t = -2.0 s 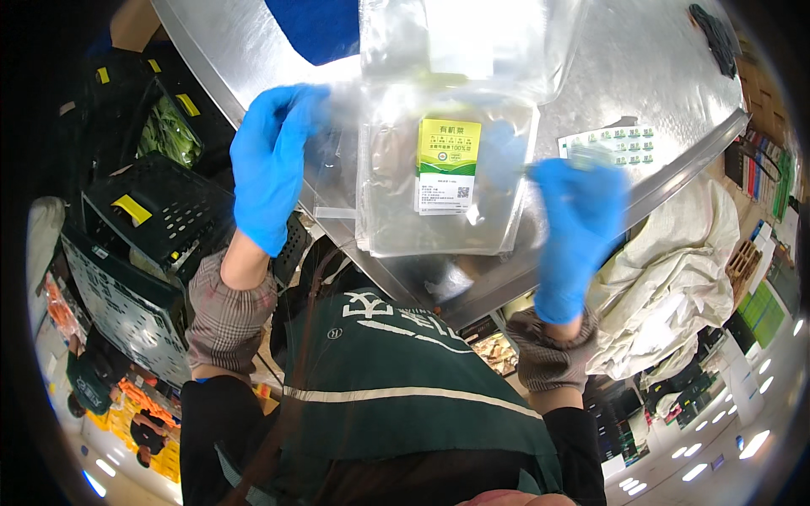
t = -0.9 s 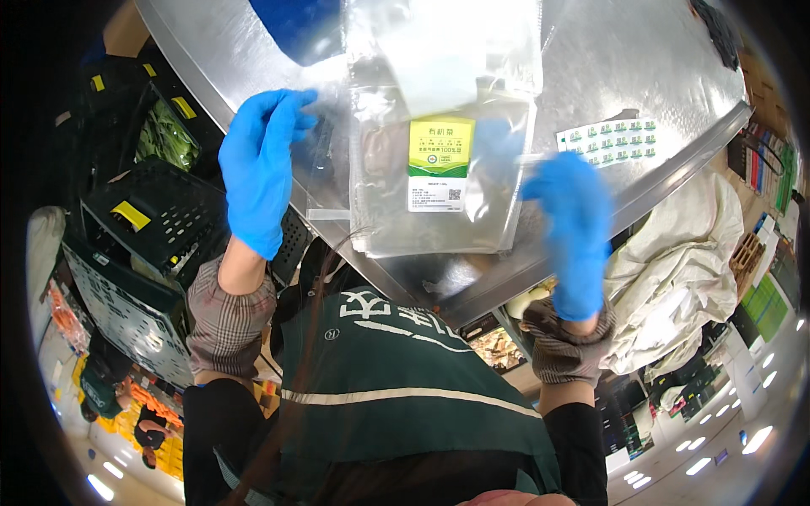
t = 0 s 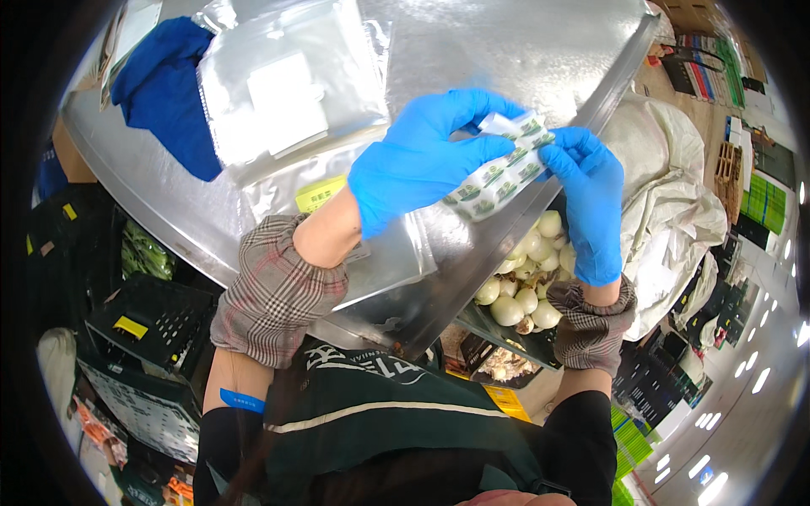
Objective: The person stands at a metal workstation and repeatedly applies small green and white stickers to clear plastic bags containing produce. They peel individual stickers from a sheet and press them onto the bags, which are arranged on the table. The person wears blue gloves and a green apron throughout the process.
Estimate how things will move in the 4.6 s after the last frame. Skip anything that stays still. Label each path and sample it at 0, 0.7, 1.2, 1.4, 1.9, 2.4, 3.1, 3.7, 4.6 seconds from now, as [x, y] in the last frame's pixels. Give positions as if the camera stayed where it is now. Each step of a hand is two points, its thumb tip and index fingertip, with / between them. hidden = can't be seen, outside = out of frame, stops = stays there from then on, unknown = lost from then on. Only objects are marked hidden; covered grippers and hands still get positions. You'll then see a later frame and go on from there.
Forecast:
white sheet of green stickers: [500, 167] [502, 172] [499, 172] [504, 147] [456, 112] [456, 112] [456, 112] [463, 120] [486, 176]
clear bag with green label: [335, 213] [335, 213] [335, 213] [335, 213] [335, 213] [317, 233] hidden hidden hidden
small green and white sticker: hidden hidden [562, 153] [592, 153] [443, 153] [349, 208] hidden hidden hidden
left hand: [504, 139]/[511, 100] [512, 155]/[509, 142] [533, 157]/[529, 149] [530, 120]/[523, 108] [306, 210]/[316, 189] [282, 223]/[285, 215] [258, 241]/[259, 223] [169, 138]/[160, 115] [502, 146]/[487, 145]
right hand: [540, 151]/[539, 131] [561, 153]/[557, 141] [574, 155]/[575, 145] [605, 141]/[614, 125] [441, 181]/[470, 121] [424, 172]/[450, 125] [384, 202]/[388, 199] [482, 90]/[479, 57] [536, 146]/[533, 129]

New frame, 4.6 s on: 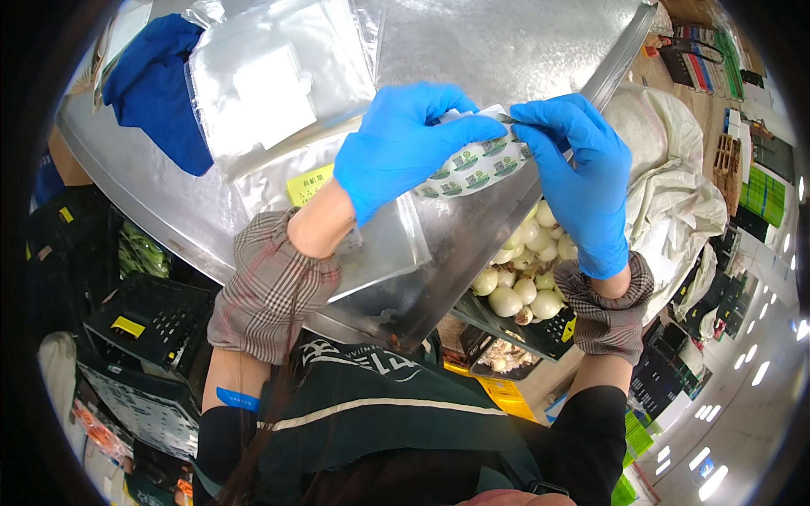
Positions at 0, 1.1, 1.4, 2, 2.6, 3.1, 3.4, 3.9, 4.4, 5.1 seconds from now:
white sheet of green stickers: [475, 162] [439, 133] [439, 133] [439, 133] [475, 165] [480, 166] [423, 150] stops
clear bag with green label: hidden [321, 215] [327, 213] [293, 107] hidden hidden hidden hidden hidden hidden
clear bag with green label: hidden hidden hidden [337, 209] [278, 101] [278, 101] [278, 101] [278, 101] hidden hidden
clear bag with green label: hidden hidden hidden hidden [320, 209] [320, 209] [320, 209] [327, 215] [285, 115] hidden
small green and white sticker: hidden hidden hidden hidden hidden hidden [484, 155] [344, 199] hidden hidden
small green and white sticker: hidden hidden hidden hidden hidden hidden [490, 119] [374, 162] [345, 201] hidden
left hand: [490, 131]/[475, 131] [219, 219]/[222, 204] [288, 235]/[286, 221] [287, 241]/[284, 234] [476, 155]/[479, 117] [483, 147]/[470, 139] [432, 134]/[427, 87] [282, 235]/[283, 228] [290, 233]/[286, 228] [178, 189]/[187, 168]
right hand: [526, 130]/[522, 112] [375, 192]/[381, 156] [382, 184]/[385, 161] [375, 188]/[384, 182] [503, 151]/[505, 131] [522, 136]/[520, 118] [490, 145]/[507, 92] [380, 181]/[376, 141] [374, 189]/[379, 160] [498, 122]/[500, 84]

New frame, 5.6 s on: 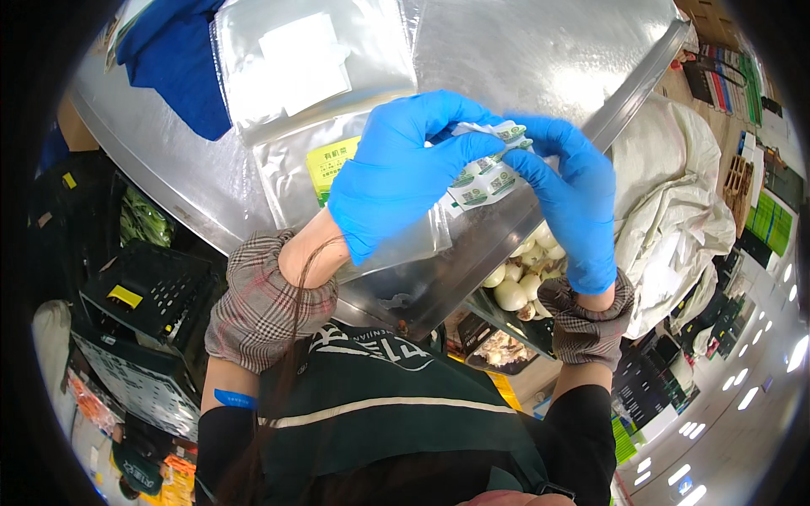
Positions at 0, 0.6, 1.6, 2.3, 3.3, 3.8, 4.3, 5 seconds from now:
white sheet of green stickers: [487, 171] [488, 177] [498, 120] [498, 120] [497, 120] [460, 171] [502, 143] [502, 143]
small green and white sticker: hidden hidden hidden hidden hidden hidden [555, 112] [416, 157]
small green and white sticker: hidden hidden hidden hidden hidden hidden [579, 85] [436, 113]
left hand: [490, 148]/[498, 127] [495, 149]/[480, 156] [317, 213]/[324, 191] [312, 222]/[307, 208] [264, 115]/[254, 69] [447, 165]/[448, 139] [482, 143]/[474, 107] [241, 183]/[248, 168]
right hand: [516, 155]/[517, 123] [530, 142]/[532, 128] [384, 180]/[382, 127] [384, 178]/[389, 144] [497, 134]/[513, 107] [488, 150]/[484, 122] [551, 137]/[573, 87] [426, 158]/[459, 115]

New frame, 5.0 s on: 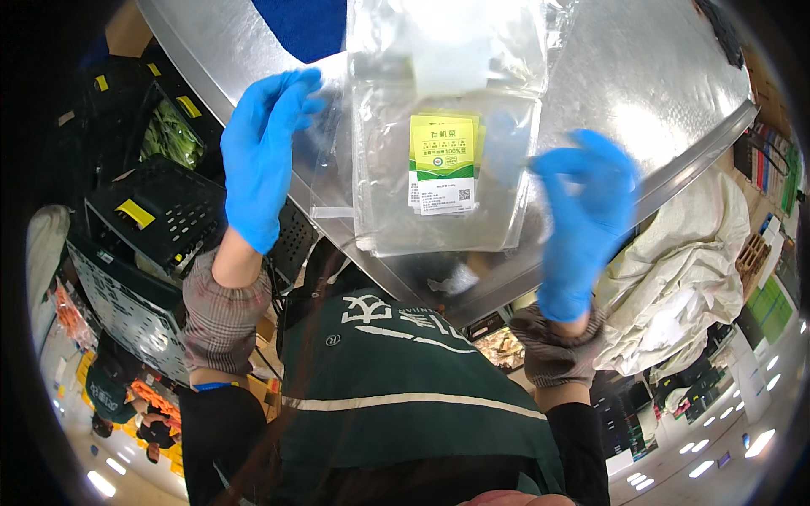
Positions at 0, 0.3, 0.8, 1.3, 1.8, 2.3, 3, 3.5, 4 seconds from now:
white sheet of green stickers: [611, 174] [611, 174] [611, 174] [564, 186] [502, 183] hidden hidden hidden hidden
clear bag with green label: [444, 167] [445, 165] [446, 40] hidden hidden hidden hidden hidden hidden
clear bag with green label: hidden hidden [438, 164] [448, 26] [448, 26] [448, 26] hidden hidden hidden
clear bag with green label: hidden hidden hidden hidden hidden hidden [446, 170] [446, 170] [449, 1]
small green and white sticker: [525, 154] [470, 156] hidden hidden hidden hidden hidden hidden hidden
small green and white sticker: [560, 122] [505, 118] [469, 156] hidden hidden hidden hidden hidden hidden
small green and white sticker: hidden hidden hidden hidden [545, 183] [495, 156] hidden hidden hidden
left hand: [332, 116]/[343, 103] [381, 170]/[388, 154] [382, 163]/[386, 156] [561, 184]/[573, 149] [480, 180]/[483, 154] [318, 196]/[336, 165] [354, 140]/[357, 113] [327, 34]/[321, 15] [429, 22]/[417, 14]
right hand: [542, 160]/[585, 134] [508, 154]/[527, 133] [519, 166]/[535, 160] [571, 205]/[577, 179] [556, 178]/[565, 149] [495, 172]/[522, 122] [489, 171]/[499, 170] [518, 145]/[518, 118] [470, 125]/[472, 85]

